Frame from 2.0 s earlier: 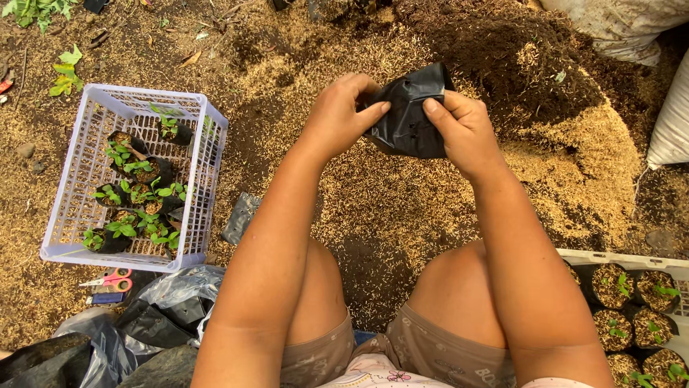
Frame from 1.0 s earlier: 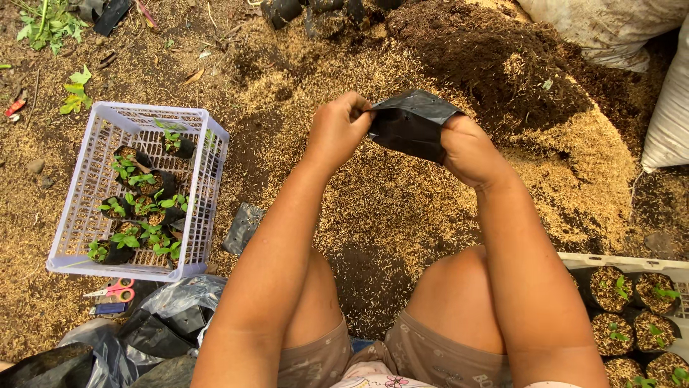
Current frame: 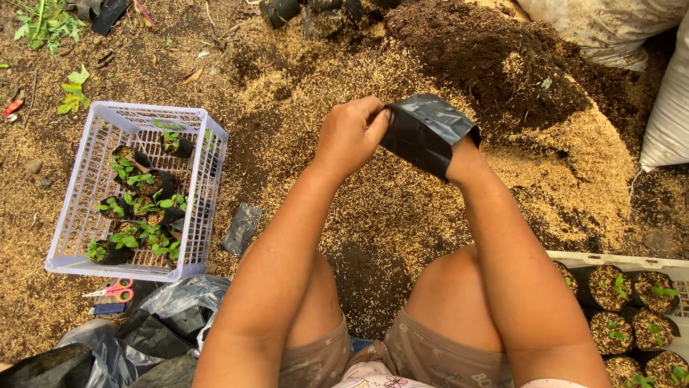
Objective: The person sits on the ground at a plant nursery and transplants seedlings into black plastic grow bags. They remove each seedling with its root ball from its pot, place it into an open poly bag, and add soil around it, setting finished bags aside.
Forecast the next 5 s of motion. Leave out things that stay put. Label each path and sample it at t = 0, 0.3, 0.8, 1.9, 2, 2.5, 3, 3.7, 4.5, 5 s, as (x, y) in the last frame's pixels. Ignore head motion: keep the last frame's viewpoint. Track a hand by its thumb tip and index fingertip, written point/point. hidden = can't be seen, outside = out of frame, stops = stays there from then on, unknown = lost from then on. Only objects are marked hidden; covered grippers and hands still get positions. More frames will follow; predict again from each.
black plastic grow bag: (427, 134) (416, 143) (401, 127) (407, 116) (405, 114) (391, 119) (366, 144) (308, 215) (317, 222) (315, 211)
left hand: (387, 115)/(382, 121) (377, 94)/(382, 105) (360, 120)/(372, 97) (363, 114)/(358, 118) (360, 112)/(355, 116) (347, 109)/(344, 104) (328, 116)/(332, 109) (303, 216)/(297, 210) (305, 219)/(307, 200) (304, 220)/(303, 200)
right hand: (409, 139)/(407, 119) (386, 141)/(382, 146) (410, 116)/(396, 118) (389, 151)/(398, 117) (390, 152)/(398, 116) (424, 121)/(404, 124) (367, 153)/(362, 149) (350, 169)/(359, 146) (318, 197)/(329, 191) (317, 209)/(317, 203)

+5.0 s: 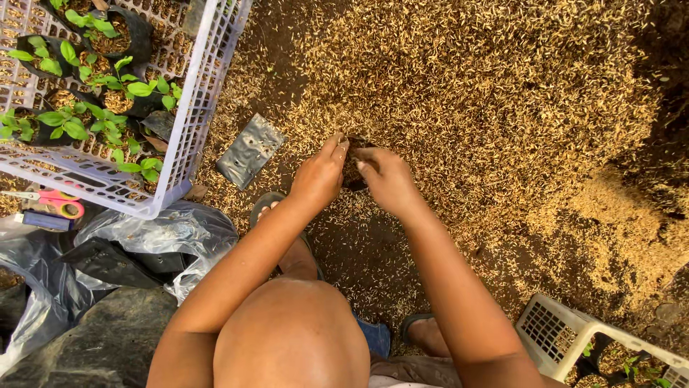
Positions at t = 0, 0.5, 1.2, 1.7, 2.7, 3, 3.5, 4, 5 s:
seedling with root ball: (62, 121) (62, 121) (62, 121) (62, 121) (62, 121) (62, 121) hidden hidden (576, 24)
small black seedling pot: (62, 115) (62, 115) (62, 115) (62, 115) (62, 115) (62, 115) hidden hidden (540, 51)
left hand: (336, 168)/(343, 142) (356, 180)/(359, 168) (334, 148)/(354, 136) (333, 154)/(352, 132) (299, 143)/(283, 121) (112, 88)/(99, 80) (100, 71)/(87, 79) (62, 56)/(58, 59) (674, 167)/(687, 136)
right hand: (360, 164)/(360, 152) (475, 173)/(519, 163) (395, 180)/(396, 160) (350, 159)/(346, 151) (417, 143)/(429, 140) (423, 139)/(431, 139) (410, 123)/(417, 122) (411, 114)/(428, 97) (599, 125)/outside

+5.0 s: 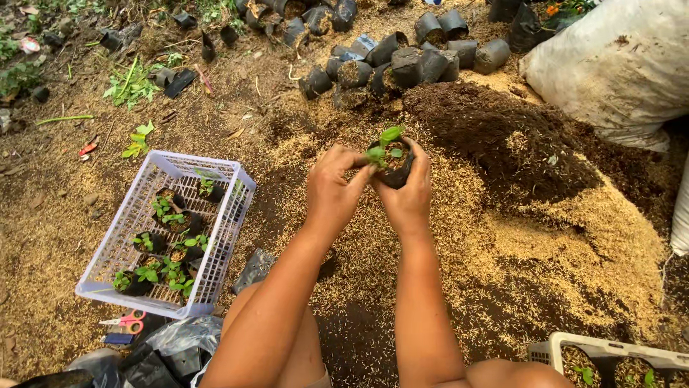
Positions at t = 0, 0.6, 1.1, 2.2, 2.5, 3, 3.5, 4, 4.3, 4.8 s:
seedling with root ball: (392, 152) (397, 162) (412, 161) (360, 153) (381, 173) (398, 188) (400, 181) (441, 192) (433, 198) hidden
small black seedling pot: (394, 168) (400, 178) (413, 179) (359, 172) (373, 186) (381, 196) (386, 188) (408, 185) (399, 192) (413, 209)
left hand: (375, 171)/(369, 160) (388, 181)/(383, 173) (382, 180)/(382, 181) (331, 146)/(356, 150) (341, 152)/(366, 158) (357, 160)/(385, 165) (359, 164)/(386, 179) (389, 183)/(379, 167) (388, 184)/(380, 179) (415, 199)/(411, 191)
right hand: (366, 173)/(407, 139) (383, 180)/(417, 151) (388, 182)/(427, 155) (347, 185)/(381, 142) (351, 187)/(381, 151) (373, 204)/(388, 153) (368, 198)/(412, 139) (435, 174)/(421, 154) (432, 183)/(407, 172) (439, 211)/(410, 187)

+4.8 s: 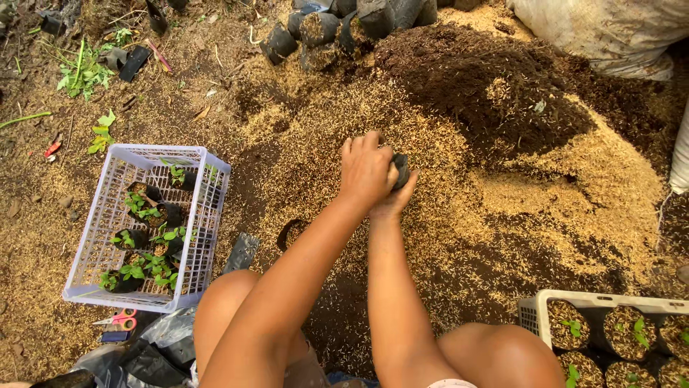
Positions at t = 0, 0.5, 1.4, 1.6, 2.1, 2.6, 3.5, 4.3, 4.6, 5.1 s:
seedling with root ball: hidden hidden hidden hidden (406, 165) (371, 153) (376, 185) (346, 223) (339, 233) (322, 231)
small black seedling pot: (397, 170) (405, 146) (401, 143) (400, 140) (297, 111) (54, 333) hidden hidden hidden hidden
left hand: (390, 163)/(385, 155) (401, 130)/(394, 122) (395, 128)/(388, 120) (392, 119)/(384, 113) (288, 109)/(284, 112) (18, 355)/(15, 360) outside/(87, 370) (296, 253)/(296, 246) (294, 251)/(297, 241) (304, 260)/(300, 250)
right hand: (420, 172)/(387, 149) (436, 157)/(401, 128) (433, 153)/(397, 122) (434, 154)/(403, 125) (439, 160)/(403, 157) (407, 141)/(388, 128) (406, 170)/(395, 162) (375, 203)/(353, 209) (363, 214)/(346, 223) (338, 213)/(329, 221)

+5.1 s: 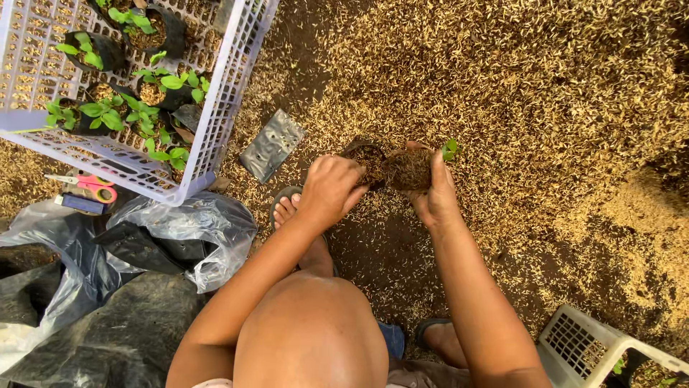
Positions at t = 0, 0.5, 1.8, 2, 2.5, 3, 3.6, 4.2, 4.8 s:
seedling with root ball: (411, 169) (370, 158) (361, 171) stops
left hand: (362, 187)/(360, 171) (357, 176)/(352, 163) (341, 176)/(344, 146) (338, 165)/(343, 145) (336, 167)/(334, 147) (361, 197)/(359, 184) (356, 196)/(351, 178) (370, 208)/(367, 176) (337, 163)/(334, 151)
right hand: (440, 150)/(409, 145) (371, 173)/(378, 139) (394, 165)/(397, 148) (387, 154)/(389, 141) (448, 200)/(450, 161) (413, 178)/(418, 160) (440, 212)/(464, 170) (408, 176)/(395, 150) (378, 146)/(369, 143)

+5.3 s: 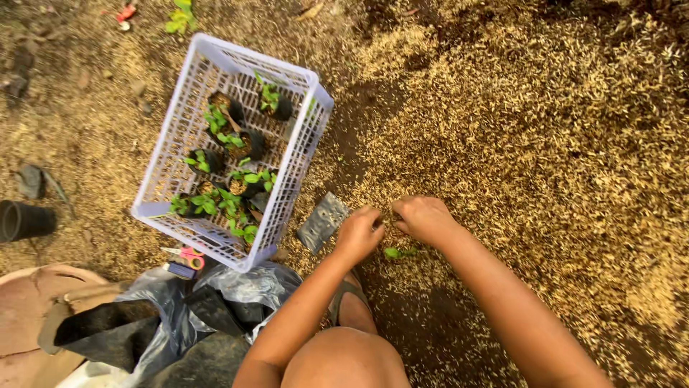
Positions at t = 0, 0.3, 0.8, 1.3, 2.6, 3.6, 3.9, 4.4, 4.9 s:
black plastic grow bag: (397, 239) (394, 235) (398, 227) (399, 226) (408, 237) (409, 241) (406, 238) (414, 240) (409, 246)
left hand: (382, 228)/(380, 218) (384, 223)/(380, 211) (389, 220)/(384, 209) (397, 221)/(385, 208) (407, 267)/(406, 252) (391, 237)/(390, 222) (396, 226)/(396, 211) (419, 225)/(416, 220) (390, 237)/(389, 217)
right hand: (403, 220)/(401, 212) (409, 212)/(400, 205) (429, 213)/(432, 203) (490, 230)/(515, 212) (512, 237)/(520, 230) (428, 249)/(431, 243) (402, 228)/(410, 226) (422, 235)/(429, 234) (429, 247)/(434, 242)

